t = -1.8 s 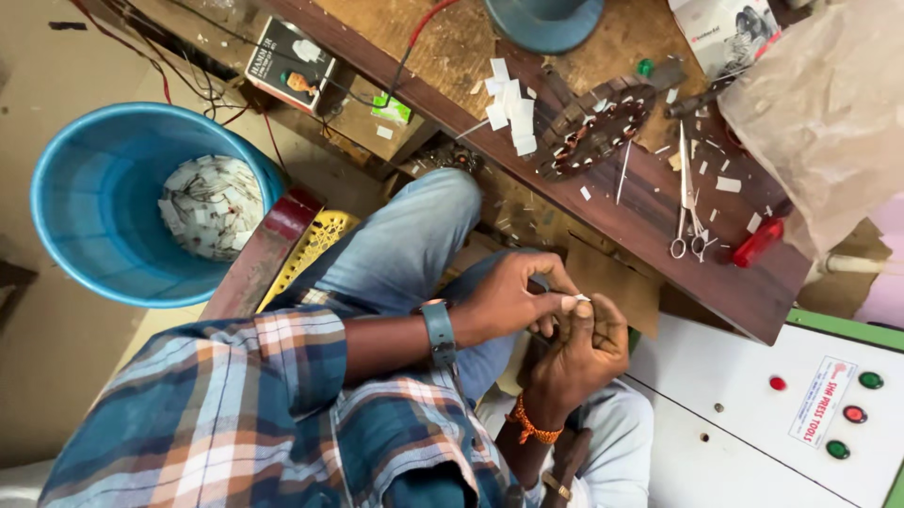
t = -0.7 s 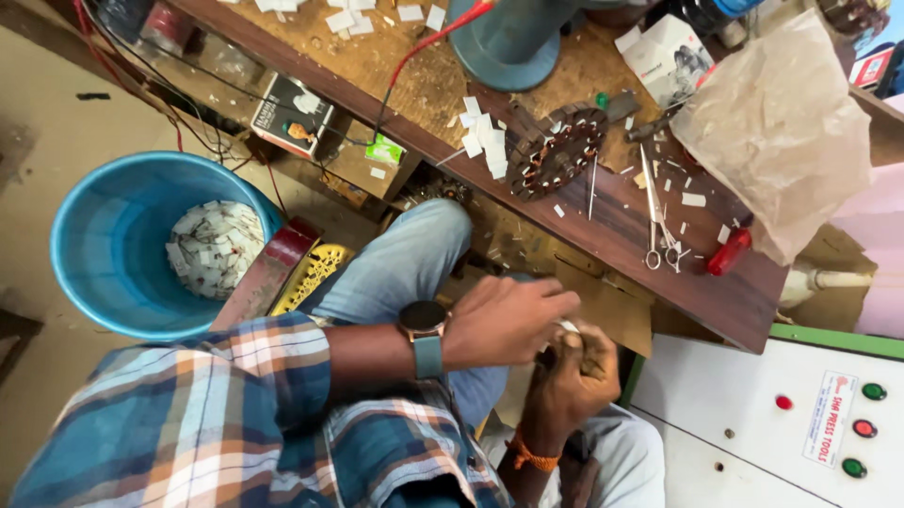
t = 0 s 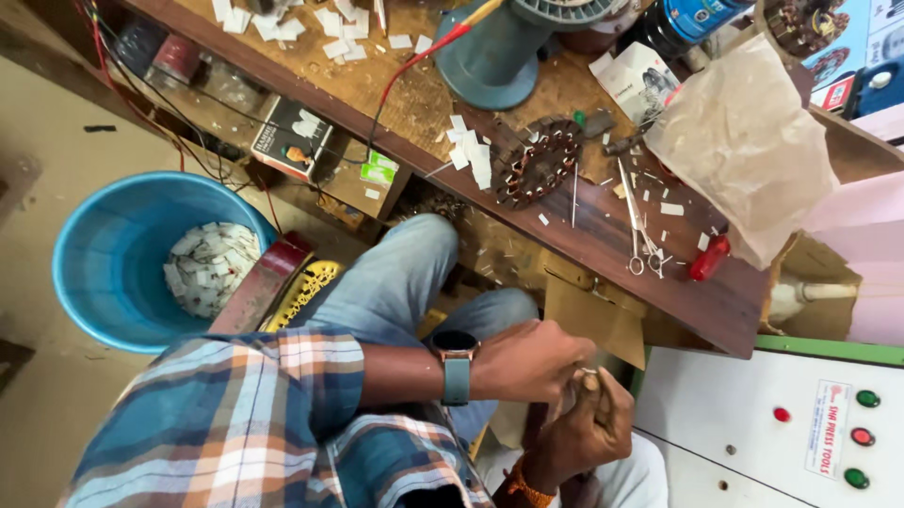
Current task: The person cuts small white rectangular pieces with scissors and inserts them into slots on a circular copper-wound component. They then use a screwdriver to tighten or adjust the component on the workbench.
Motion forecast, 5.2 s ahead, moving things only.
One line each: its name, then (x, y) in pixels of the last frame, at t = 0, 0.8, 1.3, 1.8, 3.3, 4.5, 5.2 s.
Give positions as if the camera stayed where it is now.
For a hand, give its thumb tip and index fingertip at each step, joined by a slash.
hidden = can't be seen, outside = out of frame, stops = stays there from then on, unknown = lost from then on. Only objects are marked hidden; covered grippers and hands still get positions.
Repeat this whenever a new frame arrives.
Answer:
round copper-wound stator: (538, 162) (538, 162) (538, 162) (538, 162) (545, 151) (563, 138) (571, 130)
small white paper piece: (588, 371) (570, 354) (553, 324) (537, 267) hidden hidden hidden
left hand: (572, 380)/(573, 364) (559, 362)/(594, 353) (550, 329)/(543, 310) (522, 236)/(527, 215) (511, 143)/(526, 105) (558, 125)/(545, 95) (568, 124)/(549, 112)
right hand: (591, 375)/(597, 370) (562, 358)/(571, 357) (563, 335)/(562, 331) (535, 271)/(537, 271) (541, 122)/(547, 124) (703, 388)/(699, 380) (692, 439)/(683, 428)

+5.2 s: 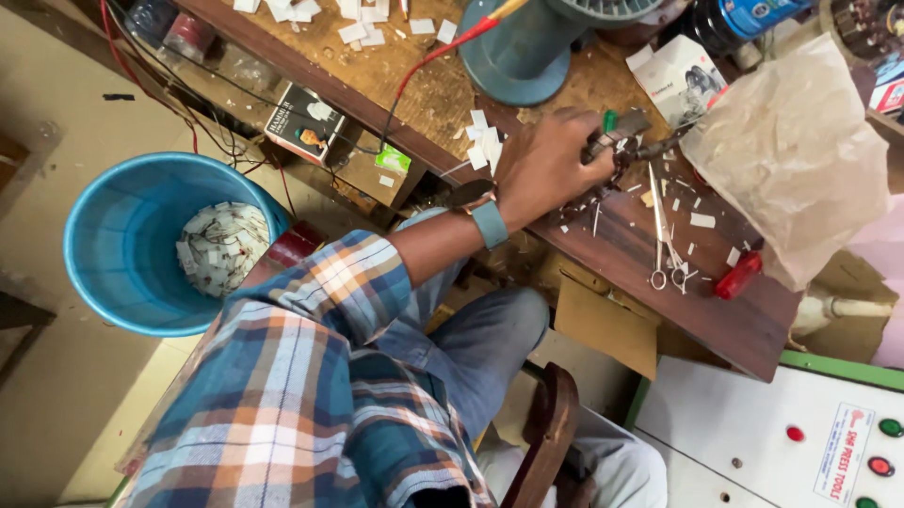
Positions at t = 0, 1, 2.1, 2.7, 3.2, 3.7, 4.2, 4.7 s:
round copper-wound stator: (613, 148) (601, 175) stops
small white paper piece: hidden hidden hidden hidden hidden (503, 364) (502, 367) (513, 338)
left hand: (614, 151)/(593, 135) (607, 166)/(603, 127) (488, 216)/(480, 209) (503, 329)/(503, 323) (518, 335)/(511, 335) (508, 370)/(512, 362) (508, 376)/(506, 374) (517, 341)/(517, 342)
right hand: (721, 494)/(710, 478) (586, 367)/(579, 360) (529, 241)/(536, 236) (493, 342)/(497, 334) (505, 346)/(506, 338) (506, 363)/(504, 369) (732, 324)/(707, 321) (665, 285)/(696, 273)

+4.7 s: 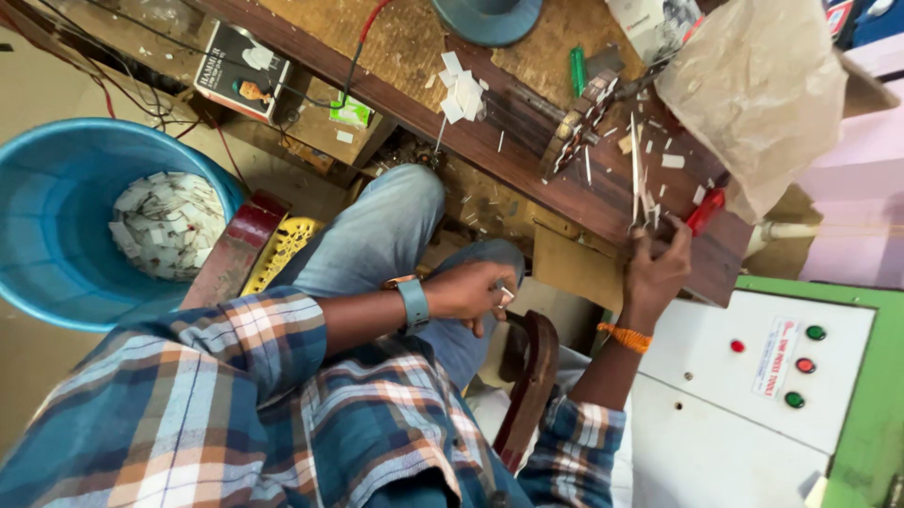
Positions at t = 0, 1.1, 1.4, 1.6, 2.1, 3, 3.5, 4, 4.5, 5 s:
steel scissors: (638, 183) (561, 287) (563, 283) (564, 278) (549, 277) (642, 280) (611, 171) stops
small white paper piece: (506, 295) (588, 230) (586, 229) (583, 228) (569, 226) (517, 222) (500, 262) (535, 258) (548, 269) (603, 296)
left hand: (510, 298)/(509, 299) (591, 228)/(592, 218) (590, 230)/(600, 224) (588, 227)/(596, 225) (574, 227)/(581, 225) (515, 224)/(530, 216) (495, 263)/(495, 257) (530, 261)/(526, 255) (535, 283)/(556, 259) (584, 311)/(593, 286)
right hand: (642, 231)/(670, 218) (535, 361)/(516, 341) (530, 342)/(510, 323) (530, 342)/(513, 327) (522, 349)/(498, 322) (597, 305)/(594, 291) (647, 205)/(659, 187) (542, 261)/(549, 252) (551, 266)/(555, 266) (592, 289)/(603, 293)

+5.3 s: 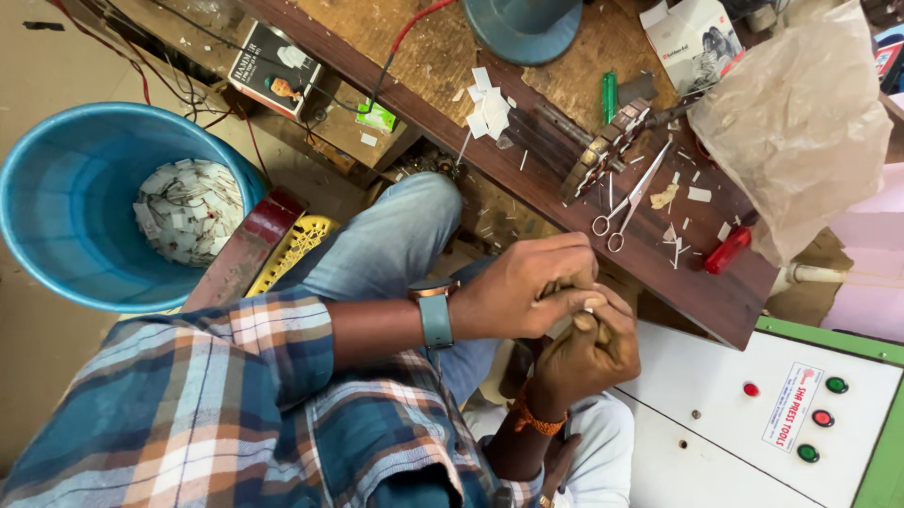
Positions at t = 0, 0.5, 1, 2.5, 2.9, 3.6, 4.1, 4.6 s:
round copper-wound stator: (606, 150) (606, 150) (612, 136) (601, 136) (602, 137) (621, 142) (619, 153) (624, 140)
small white paper piece: (589, 308) (626, 207) (615, 141) hidden hidden hidden hidden hidden
small white paper piece: hidden hidden hidden hidden hidden hidden (481, 118) (558, 229)
left hand: (592, 300)/(577, 287) (591, 194)/(582, 128) (596, 168)/(612, 96) (587, 167)/(601, 100) (588, 167)/(600, 106) (492, 143)/(481, 103) (492, 124)/(492, 111) (549, 232)/(570, 170)
right hand: (588, 302)/(591, 301) (627, 221)/(631, 220) (620, 141)/(626, 133) (614, 140)/(622, 131) (621, 134)/(628, 126) (626, 174)/(643, 146) (633, 174)/(635, 156) (565, 238)/(563, 223)

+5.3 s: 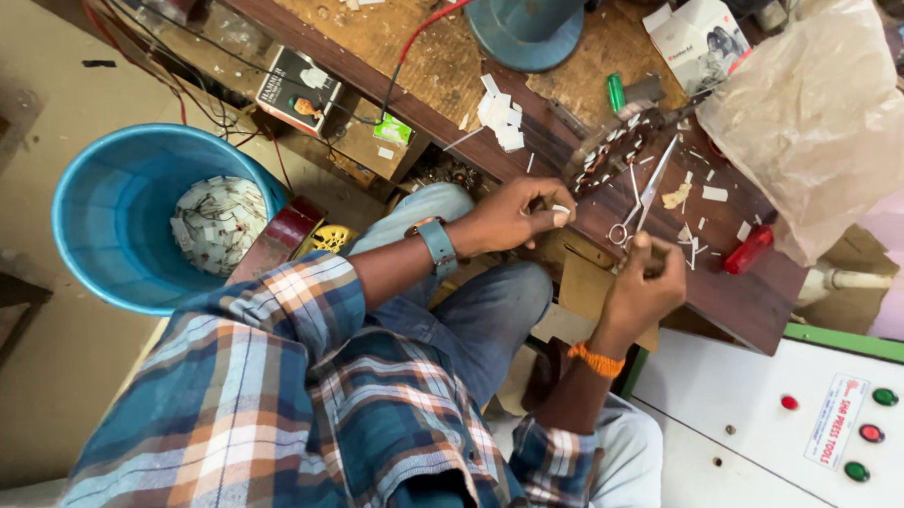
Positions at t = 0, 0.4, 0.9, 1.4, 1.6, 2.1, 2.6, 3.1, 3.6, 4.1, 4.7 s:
steel scissors: (643, 202) (636, 230) (687, 308) (662, 320) (583, 265) (581, 252) (569, 249) (558, 249) (542, 270) (680, 290) (653, 192)
small white paper piece: (561, 210) (556, 167) (589, 205) (613, 225) (602, 228) (596, 220) (583, 214) (573, 218) (551, 233) (558, 216) (574, 231)
left hand: (569, 219)/(569, 218) (571, 172)/(565, 174) (589, 199)/(601, 195) (613, 221)/(617, 216) (609, 221)/(608, 217) (602, 216)/(615, 213) (589, 209)/(597, 210) (580, 211)/(587, 215) (557, 227)/(561, 232) (555, 223)/(568, 210) (571, 228)/(568, 224)
right hand: (627, 231)/(631, 242) (622, 267)/(656, 253) (628, 311)/(639, 292) (623, 373)/(608, 323) (561, 318)/(524, 298) (538, 295)/(519, 269) (546, 310)/(512, 275) (540, 312)/(522, 310) (511, 327)/(494, 314) (623, 309)/(629, 289) (591, 233)/(600, 222)

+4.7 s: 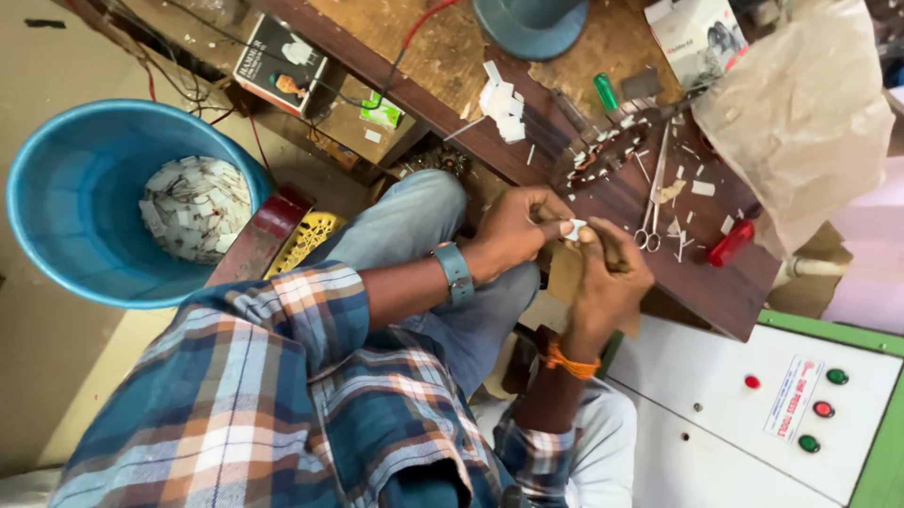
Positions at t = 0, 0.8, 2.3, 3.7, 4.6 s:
round copper-wound stator: (605, 152) (605, 152) (638, 131) (645, 80) (646, 106)
small white paper piece: (575, 229) (600, 242) (645, 125) (670, 96) hidden
left hand: (571, 226)/(568, 221) (578, 258)/(590, 241) (617, 145)/(631, 98) (643, 130)/(655, 65) (617, 138)/(629, 70)
right hand: (591, 232)/(601, 221) (594, 239)/(605, 241) (655, 128)/(658, 126) (674, 100)/(684, 98) (548, 423)/(495, 424)

